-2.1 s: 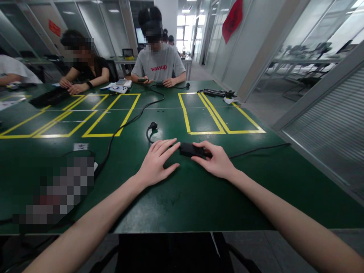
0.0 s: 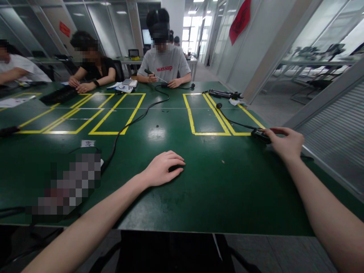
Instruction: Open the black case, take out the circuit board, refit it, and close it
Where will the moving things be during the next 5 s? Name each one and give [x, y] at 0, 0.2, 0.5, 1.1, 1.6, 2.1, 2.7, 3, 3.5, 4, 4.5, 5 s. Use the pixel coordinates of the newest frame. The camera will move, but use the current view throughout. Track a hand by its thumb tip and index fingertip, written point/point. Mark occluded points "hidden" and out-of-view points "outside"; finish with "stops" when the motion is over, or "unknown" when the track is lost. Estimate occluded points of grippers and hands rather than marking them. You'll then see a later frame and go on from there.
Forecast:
black case base: [260, 138] [260, 138] [260, 138] [255, 138] [187, 163] [184, 177] stops
circuit board with power cords: [261, 133] [261, 133] [267, 132] [257, 133] [188, 158] [188, 170] [186, 166] [186, 165] [185, 164] [184, 163] [184, 165] [182, 159]
left hand: [183, 169]/[186, 168] [183, 169]/[186, 168] [183, 169]/[185, 168] [184, 168]/[186, 168] [184, 165]/[186, 157] [185, 181]/[187, 161] [185, 170]/[185, 164] [184, 169]/[185, 163] [182, 172]/[184, 160] [183, 177]/[185, 156] [173, 163]/[175, 163] [170, 159]/[171, 159]
right hand: [266, 132]/[267, 132] [265, 133]/[266, 134] [271, 130]/[270, 131] [253, 136]/[257, 135] [188, 163]/[185, 159] [191, 175]/[185, 165] [190, 171]/[189, 164] [192, 171]/[190, 164] [191, 171]/[189, 163] [191, 170]/[187, 161] [190, 172]/[185, 154] [188, 166]/[182, 152]

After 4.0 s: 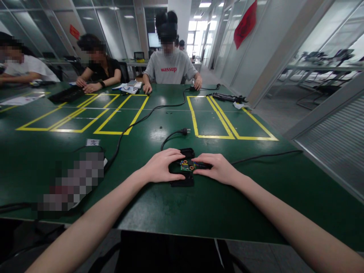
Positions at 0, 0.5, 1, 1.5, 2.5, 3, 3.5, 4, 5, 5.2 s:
black case base: [183, 182] [183, 182] [183, 182] [183, 182] [187, 170] [187, 169] [186, 165] [186, 168] stops
circuit board with power cords: [187, 165] [186, 167] [185, 161] [186, 157] [186, 167] [187, 165] stops
left hand: [185, 179]/[187, 159] [175, 165]/[177, 164] [173, 161]/[173, 161] [174, 155]/[174, 157] [173, 166]/[175, 167] [174, 163]/[174, 167] [173, 160]/[174, 163] [179, 169]/[180, 155] [180, 169]/[183, 148] [179, 170]/[182, 148]
right hand: [193, 172]/[189, 164] [192, 174]/[187, 156] [190, 168]/[185, 154] [201, 159]/[198, 159] [198, 164]/[198, 170] [197, 163]/[198, 168] [198, 164]/[196, 164] [196, 156]/[189, 155] [197, 156]/[191, 149] [197, 156]/[192, 151]

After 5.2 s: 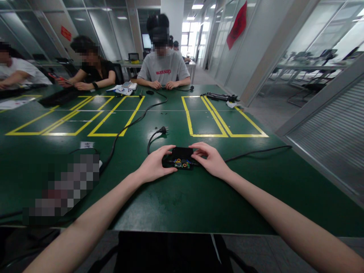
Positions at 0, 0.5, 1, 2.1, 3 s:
black case lid: [182, 152] [182, 153] [183, 160] [183, 164] [186, 160]
left hand: [175, 169]/[177, 148] [174, 170]/[176, 149] [175, 169]/[174, 159] [181, 170]/[185, 162] [181, 168]/[185, 156]
right hand: [192, 156]/[187, 150] [191, 155]/[187, 149] [191, 158]/[186, 158] [186, 171]/[182, 160] [187, 164]/[186, 160]

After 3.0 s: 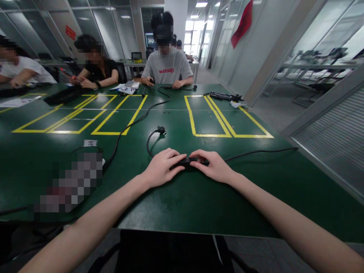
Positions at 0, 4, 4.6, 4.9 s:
black case lid: [188, 160] [243, 134] [228, 138] [220, 140]
black case base: [188, 165] [247, 141] [229, 144] [220, 146]
circuit board with power cords: hidden [257, 132] [237, 135] [227, 137]
left hand: [184, 167]/[188, 156] [184, 174]/[187, 171] stops
right hand: [190, 163]/[189, 160] [250, 130]/[259, 125] unknown

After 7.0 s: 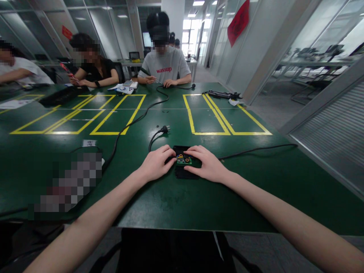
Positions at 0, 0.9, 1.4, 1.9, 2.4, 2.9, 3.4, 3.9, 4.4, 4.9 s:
black case base: [187, 174] [187, 174] [187, 174] [187, 174] [184, 167] stops
left hand: [174, 159]/[174, 159] [174, 158]/[177, 154] [176, 160]/[177, 160] [175, 165]/[176, 166] [172, 161]/[174, 163] [170, 162]/[172, 165] [181, 170]/[177, 149] [179, 168]/[179, 143] [179, 168]/[179, 147] [178, 168]/[178, 146]
right hand: [184, 168]/[181, 155] [184, 168]/[181, 150] [200, 161]/[200, 164] [197, 165]/[196, 167] [196, 165]/[195, 165] [195, 164]/[197, 168] [191, 154]/[185, 149] [192, 156]/[187, 147] [191, 156]/[186, 148] [192, 156]/[187, 150]

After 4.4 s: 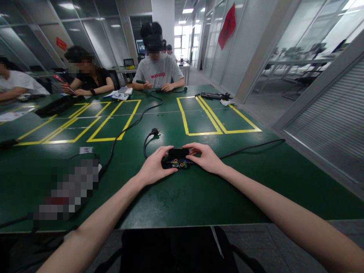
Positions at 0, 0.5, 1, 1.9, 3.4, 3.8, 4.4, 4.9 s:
black case lid: [179, 153] [179, 154] [178, 161] [181, 161] [182, 162] [184, 160] [208, 129] [232, 128]
black case base: [179, 168] [179, 168] [178, 166] [181, 166] [183, 167] [186, 165] [208, 132] [231, 130]
left hand: [175, 169]/[175, 148] [175, 170]/[174, 148] [176, 170]/[174, 160] [178, 167]/[175, 162] [177, 161]/[180, 158] [180, 167]/[183, 155] [179, 167]/[183, 155] [180, 170]/[183, 163]
right hand: [187, 157]/[181, 149] [187, 157]/[182, 151] [187, 165]/[186, 164] [185, 166]/[183, 163] [184, 163]/[183, 160] [185, 159]/[185, 157] [207, 132]/[214, 134] [229, 129]/[236, 130]

